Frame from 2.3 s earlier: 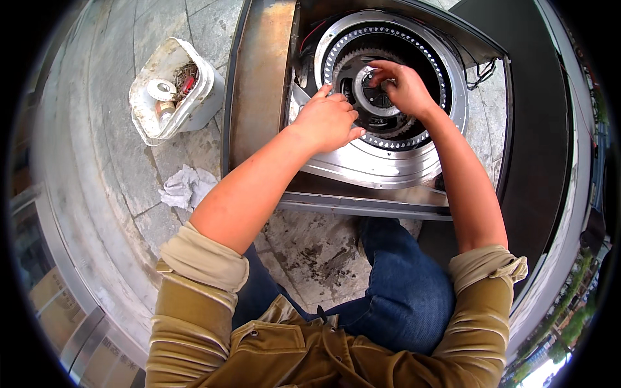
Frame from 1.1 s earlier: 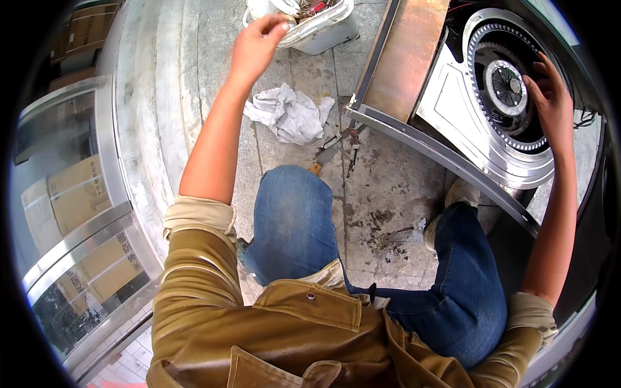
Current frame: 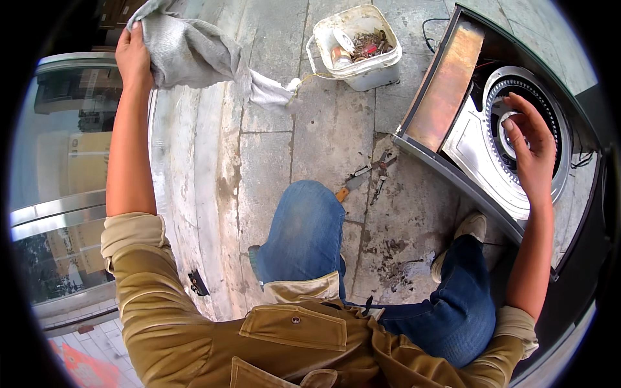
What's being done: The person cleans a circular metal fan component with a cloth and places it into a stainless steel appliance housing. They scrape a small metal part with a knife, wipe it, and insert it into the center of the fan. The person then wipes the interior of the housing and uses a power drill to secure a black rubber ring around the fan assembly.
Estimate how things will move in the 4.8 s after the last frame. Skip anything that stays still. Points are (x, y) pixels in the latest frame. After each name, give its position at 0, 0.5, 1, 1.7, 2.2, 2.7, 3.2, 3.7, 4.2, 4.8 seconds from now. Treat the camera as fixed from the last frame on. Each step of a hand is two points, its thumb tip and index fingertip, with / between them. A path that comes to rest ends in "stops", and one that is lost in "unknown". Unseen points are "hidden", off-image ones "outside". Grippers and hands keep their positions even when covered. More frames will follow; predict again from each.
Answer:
grey-white cloth: (194, 54) (150, 97) (111, 153) (141, 141) (89, 166) outside (591, 155) (541, 167) (530, 167) (530, 157)
right hand: (508, 124)/(511, 99) (364, 94)/(348, 62) (275, 148)/(265, 132) (329, 95)/(320, 64) (294, 82)/(303, 25) (501, 334)/(541, 176) (600, 206)/(596, 195) (546, 197)/(545, 191) (528, 191)/(528, 190) (520, 176)/(516, 171)

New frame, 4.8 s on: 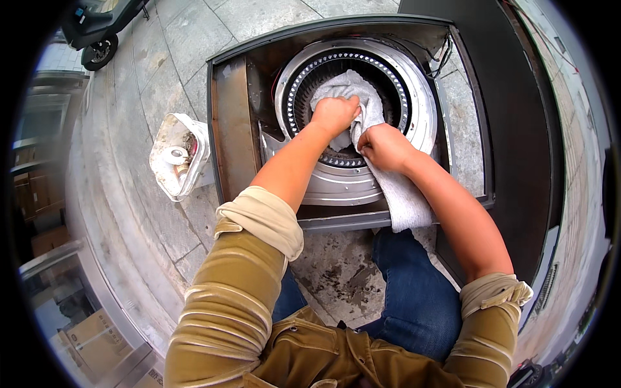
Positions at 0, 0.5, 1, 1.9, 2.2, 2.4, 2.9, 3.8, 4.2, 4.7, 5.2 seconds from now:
grey-white cloth: (367, 118) (379, 124) (365, 129) (374, 126) (384, 163) (382, 165) (377, 180) (383, 175) (375, 175) (415, 83) (521, 121)
left hand: (357, 108)/(351, 103) (354, 111)/(356, 100) (357, 115)/(350, 104) (348, 120)/(351, 109) (350, 120)/(354, 108) (357, 119)/(353, 104) (357, 112)/(349, 103) (359, 110)/(350, 102) (358, 111)/(352, 104) (346, 55)/(349, 54) (416, 138)/(411, 118)
right hand: (368, 147)/(363, 145) (401, 143)/(391, 138) (380, 151)/(379, 152) (387, 153)/(381, 153) (379, 130)/(376, 129) (378, 156)/(384, 150) (371, 152)/(365, 153) (372, 156)/(371, 150) (361, 157)/(360, 151) (483, 58)/(469, 46) unknown

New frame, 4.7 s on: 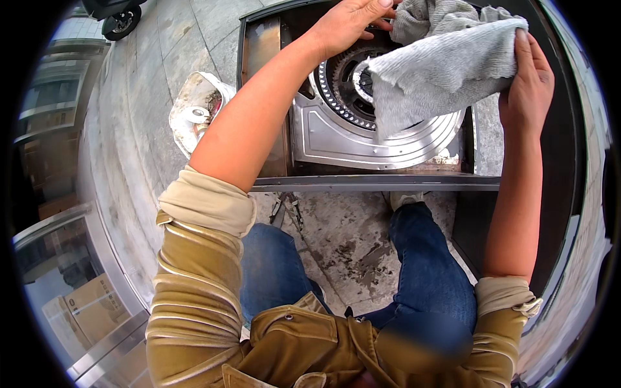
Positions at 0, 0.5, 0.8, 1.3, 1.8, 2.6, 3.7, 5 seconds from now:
grey-white cloth: (446, 63) (547, 108) (505, 123) (226, 153) (240, 192) stops
black rubber ring: hidden hidden hidden (501, 290) (501, 290) (501, 290) (493, 278) (382, 67)
left hand: (384, 20)/(385, 23) (449, 107)/(443, 89) (430, 187)/(433, 101) (165, 200)/(150, 184) (322, 177)/(328, 136) (324, 168)/(328, 137) (307, 172)/(312, 144) (333, 182)/(333, 151)

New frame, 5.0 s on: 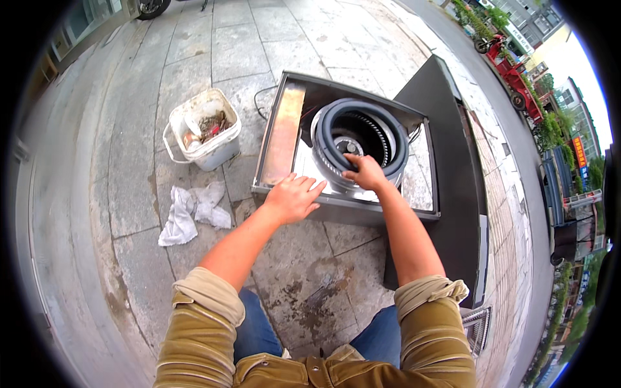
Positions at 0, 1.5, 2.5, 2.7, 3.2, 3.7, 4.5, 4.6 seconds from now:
teal and black cordless drill: hidden (184, 352) (392, 302) (386, 292) (383, 264) (374, 267) stops
left hand: (316, 207)/(325, 182) (195, 361)/(181, 362) (374, 322)/(394, 299) (367, 302)/(390, 276) (290, 313)/(289, 307) (302, 303)/(302, 295) (301, 301)/(303, 302) (304, 302)/(304, 302)
right hand: (345, 174)/(346, 155) (478, 244)/(493, 227) (377, 322)/(373, 300) (369, 300)/(367, 285) (359, 271)/(360, 259) (346, 277)/(344, 265) stops

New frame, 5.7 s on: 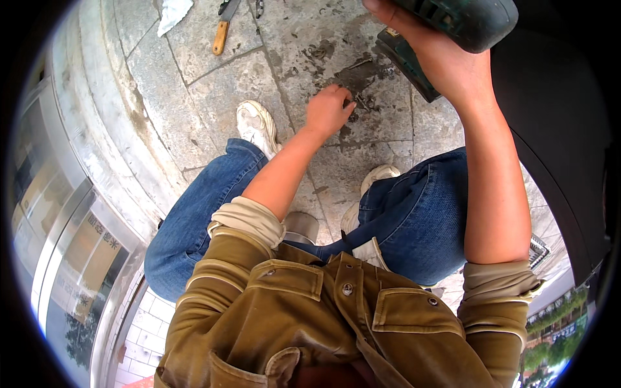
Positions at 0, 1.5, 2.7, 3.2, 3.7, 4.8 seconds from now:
teal and black cordless drill: (456, 21) (445, 24) (430, 12) (428, 13) (441, 17) (428, 18)
small metal screws: hidden (327, 110) hidden (315, 90) (310, 90) hidden
left hand: (350, 104)/(347, 101) (335, 105)/(333, 110) (349, 113)/(348, 109) (319, 93)/(314, 91) (316, 92)/(314, 94) (364, 111)/(359, 106)
right hand: (372, 9)/outside (370, 17)/outside (364, 18)/outside (363, 18)/outside (370, 20)/outside (372, 22)/outside

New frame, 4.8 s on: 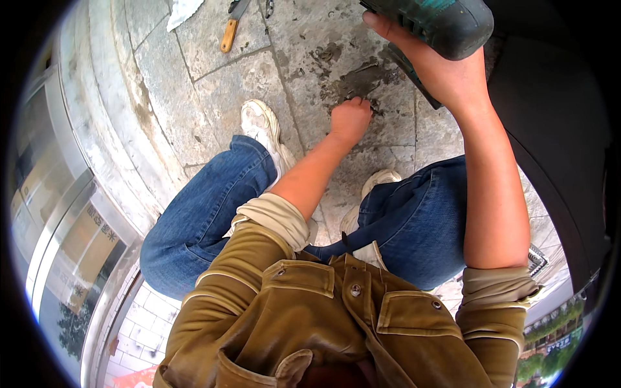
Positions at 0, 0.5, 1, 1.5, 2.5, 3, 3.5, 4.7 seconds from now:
teal and black cordless drill: (437, 24) (422, 14) outside outside hidden hidden hidden hidden
small metal screws: hidden (326, 103) (215, 28) hidden hidden hidden hidden hidden
left hand: (368, 115)/(364, 110) (328, 91)/(329, 98) (216, 18)/(225, 19) unknown
right hand: (382, 25)/outside (386, 15)/outside outside (325, 13)/outside unknown

